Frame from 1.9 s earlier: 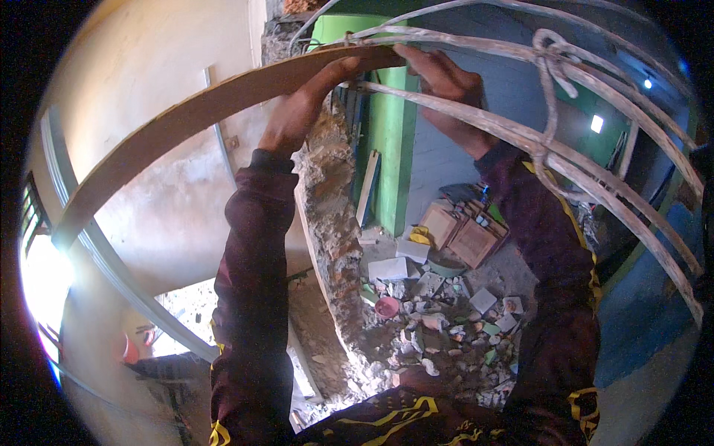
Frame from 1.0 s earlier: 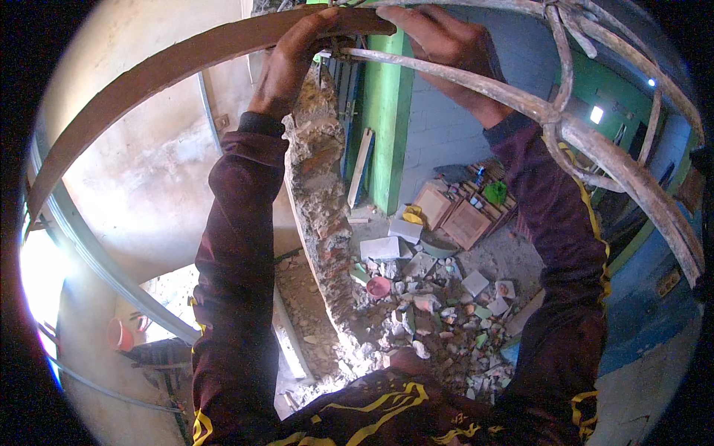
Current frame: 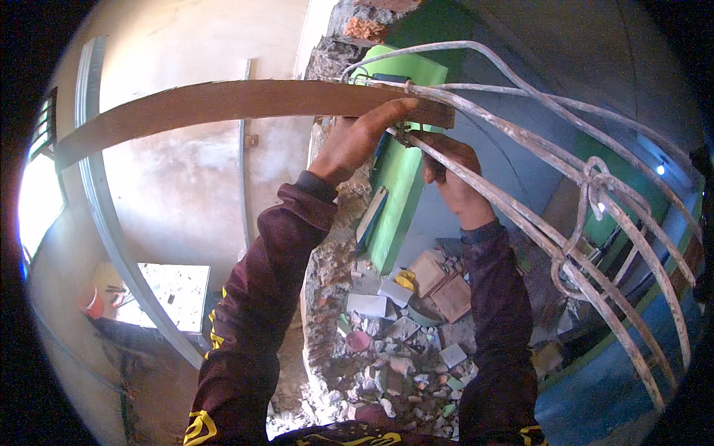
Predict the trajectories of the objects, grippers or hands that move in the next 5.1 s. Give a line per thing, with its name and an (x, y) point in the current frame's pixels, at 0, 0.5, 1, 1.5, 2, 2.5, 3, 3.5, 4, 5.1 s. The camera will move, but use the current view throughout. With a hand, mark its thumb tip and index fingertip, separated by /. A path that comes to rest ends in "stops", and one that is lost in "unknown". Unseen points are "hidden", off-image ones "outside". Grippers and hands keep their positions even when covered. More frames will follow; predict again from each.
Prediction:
long brown wooden plank: (245, 99) (239, 96) (241, 99) (235, 106) (246, 101) (239, 94) (230, 89) (234, 98) (228, 108) (227, 106)
left hand: (402, 105)/(414, 107) (405, 101)/(418, 106) (400, 104)/(413, 109) (404, 106)/(414, 108) (406, 106)/(417, 109) (415, 107)/(424, 105) (416, 104)/(426, 108) (416, 108)/(422, 107) (416, 114)/(419, 110) (414, 114)/(423, 113)
right hand: (426, 147)/(417, 147) (421, 136)/(402, 128) (420, 133)/(401, 120) (420, 134)/(409, 129) (421, 139)/(419, 132) (429, 131)/(425, 131) (430, 136)/(424, 131) (422, 134)/(421, 130) (429, 132)/(416, 136) (427, 132)/(426, 141)

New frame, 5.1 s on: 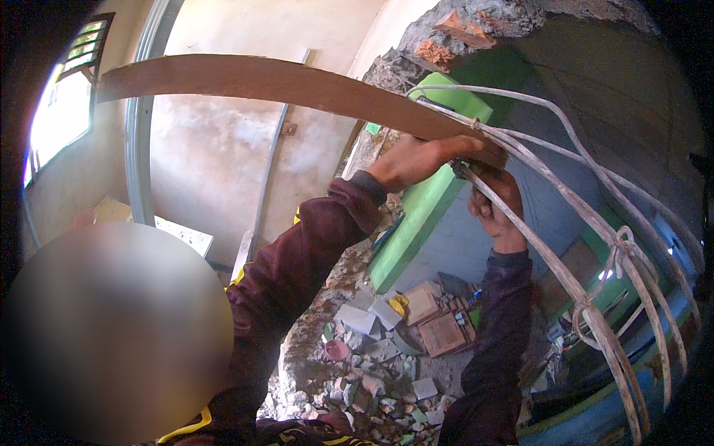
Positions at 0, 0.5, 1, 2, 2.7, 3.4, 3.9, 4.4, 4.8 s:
long brown wooden plank: (299, 85) (301, 88) (294, 86) (299, 84) (306, 90) (318, 123) (303, 102) (314, 91) (313, 99)
thin dark tie wire: hidden hidden hidden hidden (438, 177) (428, 195) (430, 197) (440, 198) (436, 194)
left hand: (474, 148)/(479, 149) (474, 149)/(477, 145) (477, 148)/(479, 145) (480, 149)/(480, 145) (475, 155)/(471, 149) (470, 168)/(466, 152) (483, 157)/(463, 137) (468, 152)/(457, 144) (471, 157)/(460, 146)
right hand: (477, 168)/(472, 176) (507, 159)/(516, 150) (516, 162)/(518, 156) (491, 192)/(488, 186) (455, 183)/(451, 168) (427, 204)/(422, 209) (424, 208)/(422, 210) (438, 212)/(433, 213) (446, 184)/(440, 181)

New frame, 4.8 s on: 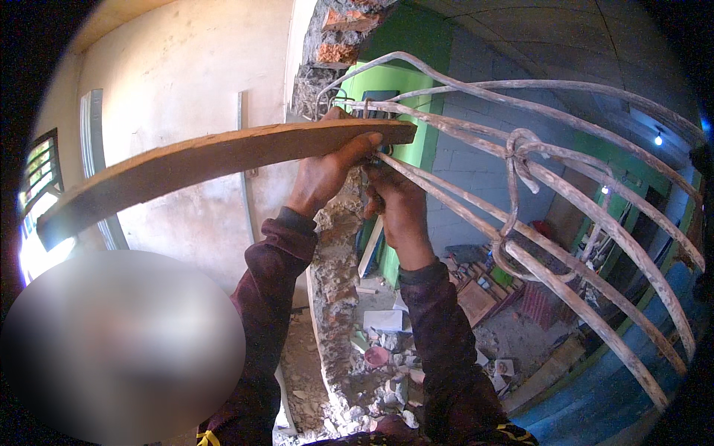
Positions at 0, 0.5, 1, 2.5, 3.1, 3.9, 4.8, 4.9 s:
long brown wooden plank: (221, 154) (221, 151) (223, 137) (214, 161) (209, 162) (200, 167) (215, 175) (215, 174)
thin dark tie wire: (373, 182) (371, 179) hidden hidden hidden hidden (454, 170) (449, 172)
right hand: (373, 170)/(370, 169) (385, 182)/(383, 182) (415, 121)/(415, 113) (437, 144)/(430, 127) (507, 214)/(491, 201) (480, 168)/(475, 152) (415, 188)/(404, 179) (400, 196)/(394, 195)

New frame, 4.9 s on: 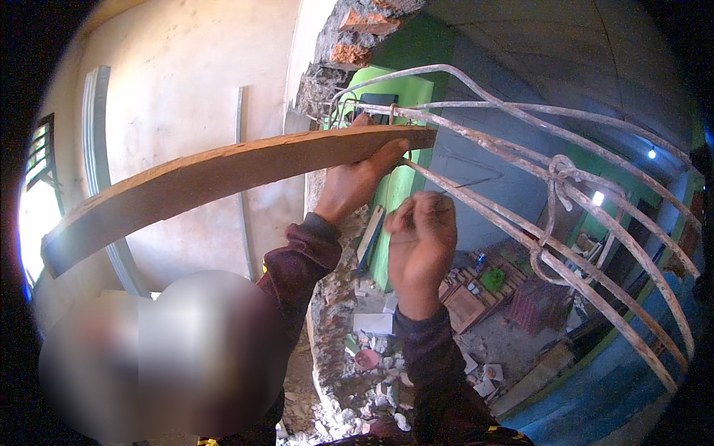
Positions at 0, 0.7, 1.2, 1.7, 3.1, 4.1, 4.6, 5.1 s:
long brown wooden plank: (229, 169) (243, 174) (250, 155) (249, 146) (255, 145) (242, 128) (243, 138) (237, 145)
thin dark tie wire: (471, 183) (424, 175) (395, 172) (398, 174) hidden hidden hidden hidden
right hand: (424, 203)/(416, 202) (365, 281)/(365, 279) (392, 181)/(387, 175) (402, 179)/(398, 165) (383, 172)/(370, 176) (391, 187)/(386, 167) (394, 190)/(387, 169) (395, 193)/(387, 175)

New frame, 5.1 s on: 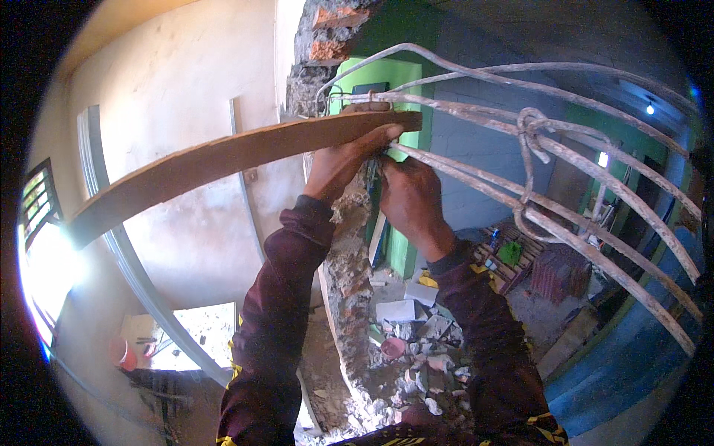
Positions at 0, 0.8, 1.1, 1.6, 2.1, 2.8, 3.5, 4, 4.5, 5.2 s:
long brown wooden plank: (229, 155) (234, 123) (228, 130) (230, 132) (222, 139) (245, 135) (237, 134) (236, 135) (233, 136) (229, 138)
thin dark tie wire: hidden (381, 161) (382, 159) (383, 157) (384, 155) (376, 159) (375, 163) (380, 161) (392, 150) (386, 152)
left hand: (394, 132)/(386, 116) (388, 130)/(383, 117) (388, 132)/(384, 119) (388, 128)/(385, 119) (380, 115)/(384, 116) (374, 119)/(377, 114) (376, 124)/(376, 116) (379, 127)/(377, 118) (379, 129)/(377, 120) (385, 124)/(381, 116)
right hand: (388, 177)/(377, 161) (387, 172)/(380, 158) (385, 165)/(380, 168) (383, 153)/(376, 168) (389, 159)/(376, 174) (383, 163)/(369, 174) (381, 171)/(373, 176) (385, 166)/(376, 175) (399, 150)/(386, 163) (390, 156)/(384, 171)

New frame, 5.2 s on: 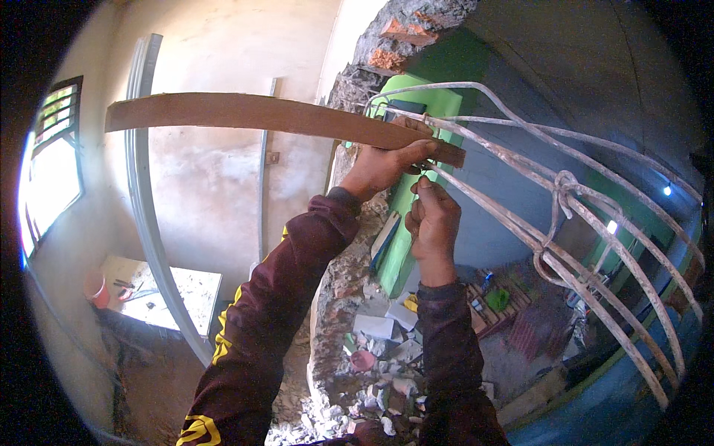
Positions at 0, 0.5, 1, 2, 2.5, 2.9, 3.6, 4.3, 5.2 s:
long brown wooden plank: (281, 115) (287, 115) (286, 126) (285, 120) (288, 112) (299, 92) (300, 101) stops
thin dark tie wire: (423, 173) (418, 175) hidden hidden hidden (406, 164) (406, 179) (428, 176) hidden
left hand: (430, 148)/(428, 139) (431, 149)/(422, 136) (428, 140)/(419, 130) (417, 143)/(411, 147) (412, 142)/(409, 144) (415, 136)/(415, 136) (410, 138)/(409, 135) (413, 128)/(412, 132) (409, 129)/(401, 124)
right hand: (425, 178)/(416, 190) (418, 183)/(408, 198) (409, 180)/(398, 189) (392, 162)/(389, 169) (396, 161)/(391, 163) (406, 176)/(401, 174) (410, 193)/(405, 187) (435, 186)/(436, 176) (435, 182)/(440, 145)

